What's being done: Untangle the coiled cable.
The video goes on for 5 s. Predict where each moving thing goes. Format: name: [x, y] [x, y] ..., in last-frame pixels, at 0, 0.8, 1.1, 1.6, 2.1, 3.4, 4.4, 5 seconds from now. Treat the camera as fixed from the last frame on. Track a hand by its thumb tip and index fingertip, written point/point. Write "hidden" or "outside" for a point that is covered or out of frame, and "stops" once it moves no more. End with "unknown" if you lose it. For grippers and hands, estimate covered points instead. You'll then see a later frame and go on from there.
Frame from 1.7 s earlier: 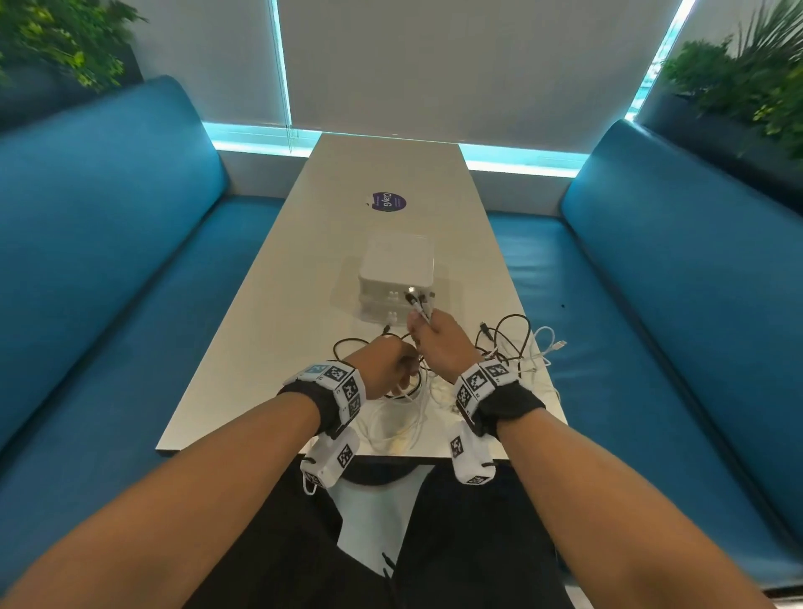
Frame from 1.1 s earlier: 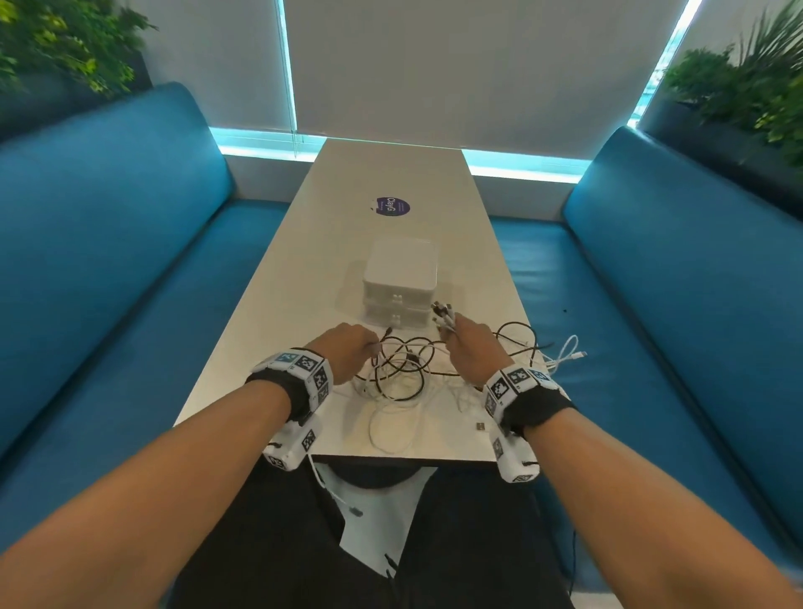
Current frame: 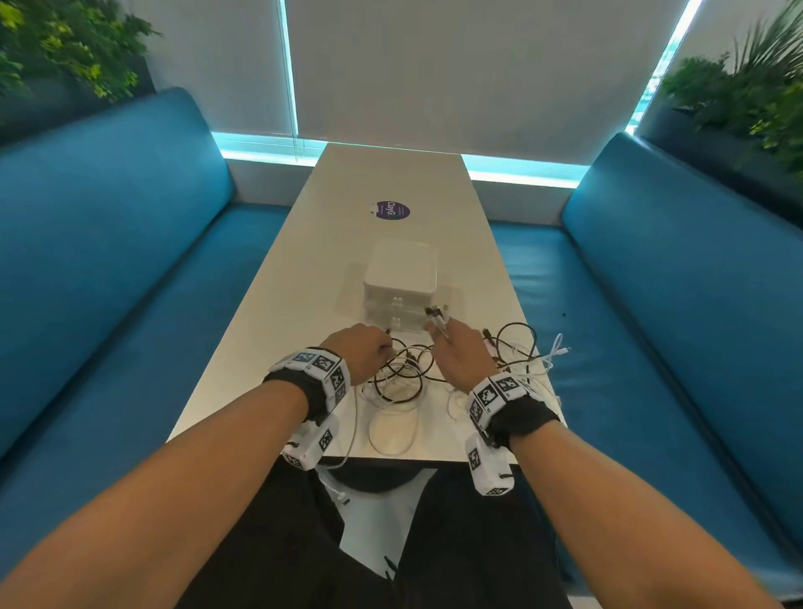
bundle of black and white cables: [504, 354] [518, 359] [511, 357] [518, 360] [519, 362] [522, 362] [517, 367] [513, 359]
black USB cable: [401, 372] [401, 372] [401, 372] [401, 372] [401, 372] [375, 381] [363, 383] [392, 378]
white USB cable: [393, 419] [393, 419] [393, 419] [393, 419] [393, 419] [359, 414] [365, 411] [365, 411]
left hand: [393, 346]/[384, 359] [390, 345]/[381, 360] [399, 345]/[391, 356] [388, 348]/[377, 365] [385, 347]/[374, 363] [362, 341]/[371, 352] [337, 355]/[335, 353] [410, 322]/[402, 327]
right hand: [428, 324]/[428, 340] [440, 331]/[443, 341] [424, 359]/[419, 376] [445, 337]/[446, 352] [452, 344]/[453, 355] [454, 346]/[458, 353] [431, 359]/[437, 370] [426, 323]/[424, 343]

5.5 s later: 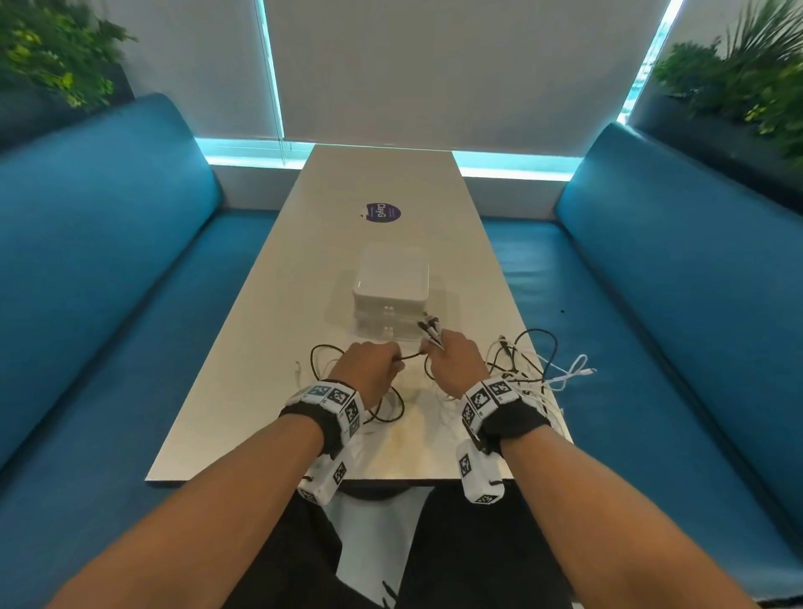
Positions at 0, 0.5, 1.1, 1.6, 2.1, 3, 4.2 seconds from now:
black USB cable: [383, 392] [338, 369] [369, 393] [336, 383] [302, 379] [399, 353] [419, 349]
left hand: [401, 357]/[395, 362] [398, 383]/[405, 386] [358, 376]/[358, 380] [366, 385]/[369, 387] [382, 366]/[379, 371] [386, 363]/[389, 368] [371, 379]/[378, 379]
right hand: [426, 342]/[427, 353] [417, 340]/[415, 355] [445, 360]/[446, 359] [426, 347]/[421, 356] [400, 362]/[401, 375] [411, 369]/[408, 381] [410, 371]/[410, 376]

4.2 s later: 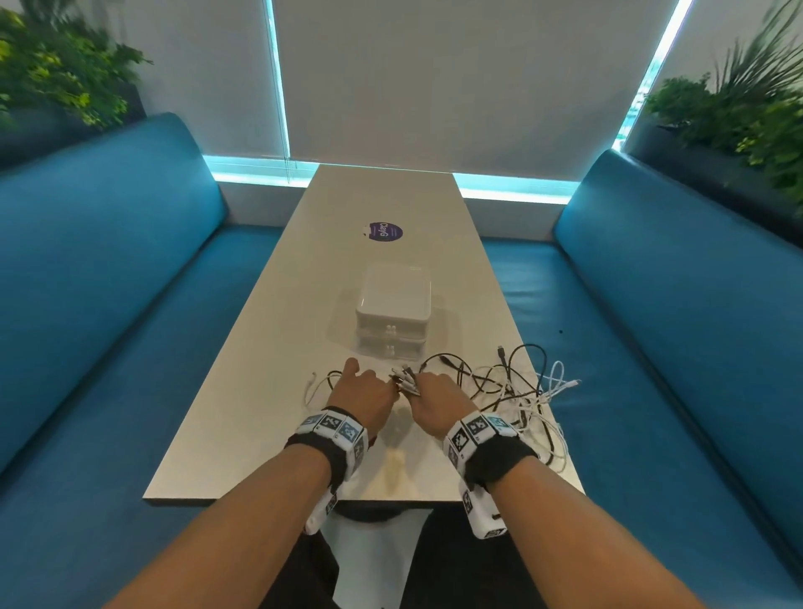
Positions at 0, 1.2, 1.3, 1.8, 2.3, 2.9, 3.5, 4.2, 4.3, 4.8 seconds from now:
black USB cable: [420, 368] [392, 388] [392, 384] [391, 407] [400, 385] [430, 367] [440, 364] [442, 377] [438, 375] [434, 376]
white USB cable: [310, 392] [310, 392] [310, 392] [310, 392] [310, 392] [310, 392] [310, 392] [310, 392] [310, 392] [340, 423]
left hand: [373, 397]/[380, 398] [354, 395]/[370, 392] [355, 394]/[369, 389] [369, 389]/[377, 386] [362, 390]/[369, 384] [377, 387]/[385, 384] [390, 386]/[390, 386] [319, 367]/[306, 366] [305, 382]/[294, 374] [297, 384]/[301, 378]
right hand: [412, 390]/[411, 396] [461, 391]/[453, 394] [454, 387]/[449, 389] [409, 389]/[410, 394] [440, 384]/[435, 378] [414, 382]/[411, 384] [422, 389]/[419, 377] [442, 395]/[437, 395] [432, 396]/[427, 397] [424, 401]/[416, 402]

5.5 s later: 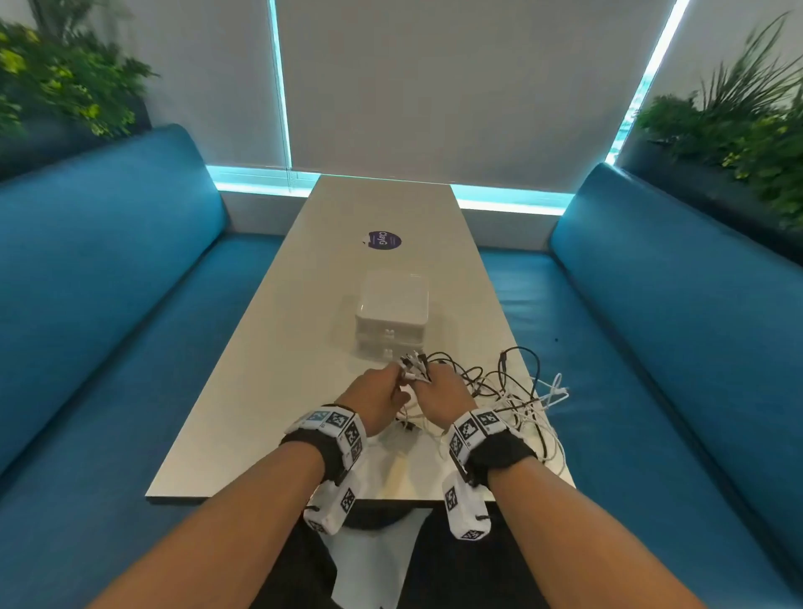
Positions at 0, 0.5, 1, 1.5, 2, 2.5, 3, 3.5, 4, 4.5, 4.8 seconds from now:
black USB cable: [445, 369] [424, 383] [438, 368] [435, 367] [430, 369] [424, 371] [429, 370] [415, 387] [433, 370] [423, 381] [436, 368]
white USB cable: [391, 408] [402, 419] [379, 403] [374, 403] [410, 413] [402, 416] [390, 414] [381, 398] [400, 414] [409, 408] [410, 411]
left hand: [405, 393]/[403, 385] [397, 395]/[392, 407] [390, 414]/[398, 421] [399, 414]/[394, 426] [398, 396]/[386, 412] [390, 400]/[383, 405] [391, 391]/[388, 400] [366, 388]/[359, 401] [394, 404]/[390, 415] [387, 393]/[379, 406] [397, 398]/[395, 404]
right hand: [411, 377]/[407, 386] [433, 376]/[428, 380] [413, 372]/[411, 390] [406, 385]/[407, 399] [419, 408]/[419, 406] [430, 406]/[430, 407] [417, 400]/[412, 404] [455, 387]/[454, 390] [418, 416]/[410, 417] [438, 398]/[431, 398] [419, 405]/[413, 406]

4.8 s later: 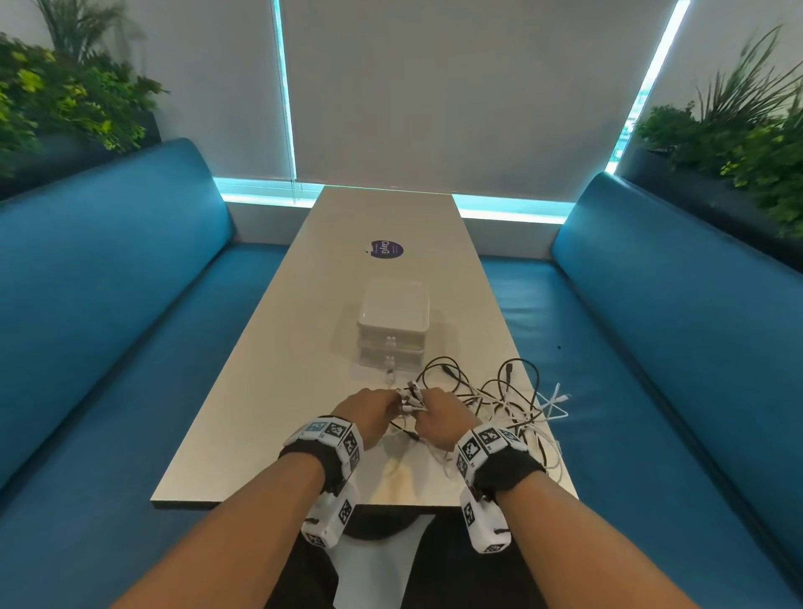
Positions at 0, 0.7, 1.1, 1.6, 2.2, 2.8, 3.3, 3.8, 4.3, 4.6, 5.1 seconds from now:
bundle of black and white cables: [499, 404] [509, 406] [498, 404] [495, 401] [500, 399] [487, 402] [485, 401] [484, 401] [484, 401] [475, 398] [472, 404]
black USB cable: [437, 374] [419, 390] [433, 376] [437, 374] [422, 383] hidden hidden hidden hidden hidden hidden
white USB cable: [406, 409] [402, 408] [401, 410] [390, 424] [378, 428] hidden hidden hidden hidden hidden hidden
left hand: [398, 404]/[397, 409] [386, 396]/[379, 407] [396, 403]/[394, 414] [390, 395]/[391, 403] [369, 415]/[372, 415] [411, 368]/[407, 369] [391, 367]/[378, 392] [396, 369]/[384, 391] [388, 359]/[382, 380] [381, 348]/[373, 367] [354, 340]/[355, 368]
right hand: [420, 411]/[414, 411] [437, 391]/[432, 390] [425, 406]/[418, 404] [415, 403]/[410, 403] [430, 400]/[425, 404] [401, 391]/[392, 390] [383, 404]/[382, 409] [381, 413]/[384, 421] [376, 406]/[384, 391] [383, 393]/[388, 392] [369, 385]/[380, 397]

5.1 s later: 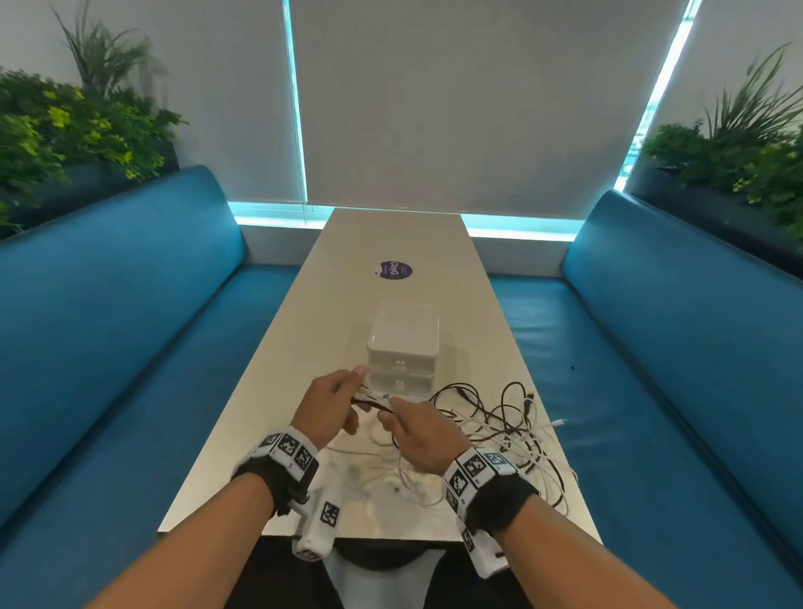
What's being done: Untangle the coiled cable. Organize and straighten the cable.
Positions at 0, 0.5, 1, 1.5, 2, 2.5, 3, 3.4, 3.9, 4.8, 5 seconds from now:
bundle of black and white cables: [483, 432] [476, 437] [450, 418] [411, 418] [403, 434] [397, 435] [408, 442] [399, 440] [411, 431] [406, 422] [398, 424]
left hand: [363, 365]/[364, 394] [386, 396]/[377, 432] [357, 357]/[365, 380] [298, 340]/[308, 347] [306, 368]/[313, 379] [277, 359]/[279, 368] [289, 342]/[294, 356] [308, 340]/[304, 355] [301, 335]/[304, 346] [266, 315]/[278, 326] [255, 320]/[264, 334]
right hand: [378, 412]/[389, 424] [373, 429]/[377, 432] [379, 426]/[405, 434] [429, 432]/[454, 436] [484, 450]/[456, 414] [441, 440]/[468, 447] [498, 412]/[489, 412] [383, 442]/[387, 430] [442, 437]/[479, 438] [503, 415]/[495, 400] [451, 426]/[456, 393]

